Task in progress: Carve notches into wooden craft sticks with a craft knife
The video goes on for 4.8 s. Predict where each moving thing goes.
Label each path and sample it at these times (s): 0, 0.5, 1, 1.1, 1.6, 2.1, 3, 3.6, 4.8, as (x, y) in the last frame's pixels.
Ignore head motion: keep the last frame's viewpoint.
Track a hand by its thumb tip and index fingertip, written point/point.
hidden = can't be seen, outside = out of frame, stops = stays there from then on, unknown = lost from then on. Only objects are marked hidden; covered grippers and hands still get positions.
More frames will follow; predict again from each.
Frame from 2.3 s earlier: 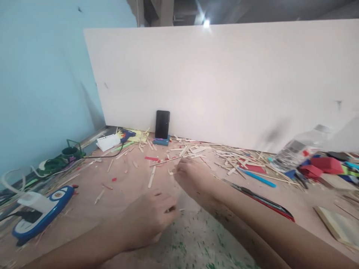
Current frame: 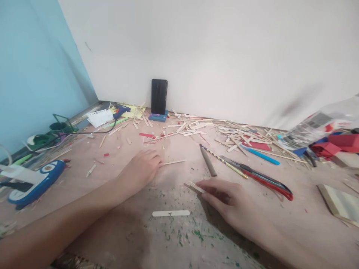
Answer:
craft knife with olive handle: (208, 161) (208, 161) (208, 161) (208, 161) (209, 158) (204, 169) (199, 193) (195, 194) (198, 210)
wooden craft stick with small notch: (171, 214) (171, 214) (170, 207) (168, 205) (165, 191) (166, 184) (160, 190) (161, 193) (162, 194)
wooden craft stick with slot: (201, 191) (200, 193) (207, 198) stops
left hand: (166, 169)/(163, 164) (158, 163)/(156, 169) (165, 208)/(160, 209) (165, 207)/(161, 210) (168, 196)/(163, 202) (169, 191)/(163, 197) (164, 198)/(181, 186) (165, 204)/(181, 191) (166, 206)/(182, 190)
right hand: (203, 191)/(194, 188) (202, 193)/(193, 191) (209, 190)/(202, 188) (208, 181)/(203, 177) (207, 155)/(195, 154) (194, 174)/(195, 174) (183, 213)/(184, 206) (188, 193)/(178, 193) (191, 204)/(178, 204)

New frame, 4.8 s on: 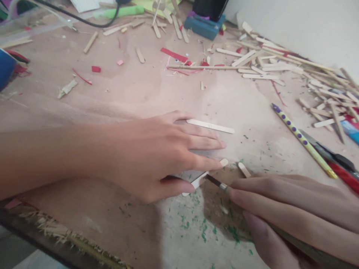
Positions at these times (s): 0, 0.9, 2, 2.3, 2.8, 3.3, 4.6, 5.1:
craft knife with olive handle: (280, 232) (298, 238) (269, 245) (260, 240) (283, 247) (283, 245) (286, 237) (347, 192)
wooden craft stick with small notch: (204, 177) (208, 182) (205, 183) (203, 182) (207, 183) (208, 183) (209, 183) (211, 174)
left hand: (192, 184)/(223, 168) (196, 188)/(229, 171) (199, 202)/(218, 173) (202, 205)/(213, 174) (202, 176)/(199, 175) (204, 175)/(196, 176) (200, 170)/(197, 174) (196, 154)/(193, 169)
right hand: (249, 203)/(229, 201) (250, 207)/(226, 202) (252, 216)/(227, 217) (245, 213)/(225, 212) (254, 227)/(239, 218) (243, 213)/(234, 214) (249, 218)/(238, 214) (299, 162)/(277, 171)

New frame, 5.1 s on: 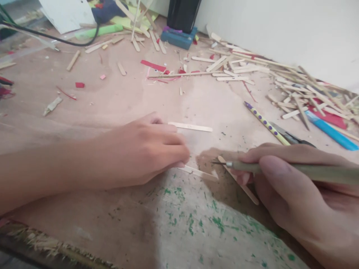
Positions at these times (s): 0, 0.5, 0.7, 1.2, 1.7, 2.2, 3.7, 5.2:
craft knife with olive handle: (292, 171) (274, 155) (270, 153) (265, 156) (265, 165) (265, 153) (264, 162) (212, 119)
left hand: (177, 154)/(177, 168) (177, 155)/(178, 162) (178, 155)/(178, 162) (180, 156)/(180, 162) (179, 154)/(181, 160) (181, 152)/(178, 163) (182, 151)/(178, 163) (180, 157)/(179, 166)
right hand: (259, 151)/(242, 160) (225, 155)/(227, 151) (223, 153)/(223, 155) (217, 154)/(218, 154) (217, 160)/(214, 157) (216, 156)/(215, 155) (215, 165)/(215, 154) (191, 117)/(205, 147)

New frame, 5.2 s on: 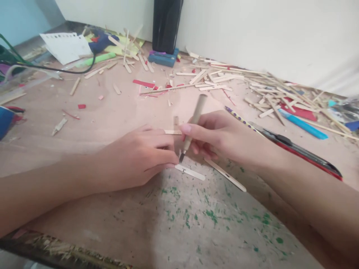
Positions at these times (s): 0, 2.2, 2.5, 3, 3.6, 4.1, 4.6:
craft knife with olive handle: (192, 126) (220, 157) (222, 157) (222, 157) (225, 158) stops
right hand: (174, 126)/(191, 148) (216, 150)/(223, 154) (218, 153)/(222, 153) (221, 154)/(227, 153) (223, 154)/(229, 154) (224, 155)/(228, 155) (220, 151)/(228, 156)

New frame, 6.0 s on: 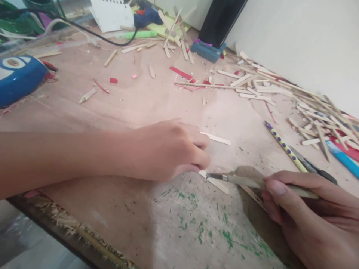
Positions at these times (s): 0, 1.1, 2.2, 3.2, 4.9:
craft knife with olive handle: hidden (262, 182) (345, 189) (302, 169) hidden
wooden craft stick with small notch: (208, 177) (208, 177) (210, 173) (210, 170) (210, 169)
left hand: (198, 164)/(192, 172) (197, 163)/(194, 173) (199, 162)/(191, 169) (193, 156)/(188, 171) (195, 153)/(190, 169)

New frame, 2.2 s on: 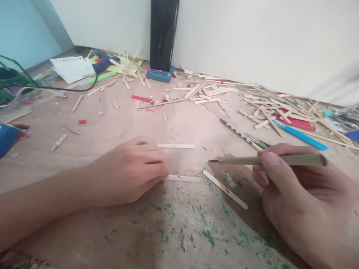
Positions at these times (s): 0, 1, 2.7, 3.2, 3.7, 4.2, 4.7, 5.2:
craft knife with olive handle: (268, 161) (222, 157) hidden hidden (213, 154) (212, 155) (212, 164) (208, 149)
left hand: (164, 171)/(164, 179) (158, 168)/(161, 182) (159, 165)/(162, 180) (159, 165)/(165, 179) (159, 166)/(162, 179) (157, 166)/(158, 180) (156, 166)/(159, 180) (164, 170)/(167, 176)
right hand: (257, 152)/(256, 157) (195, 158)/(191, 166) unknown

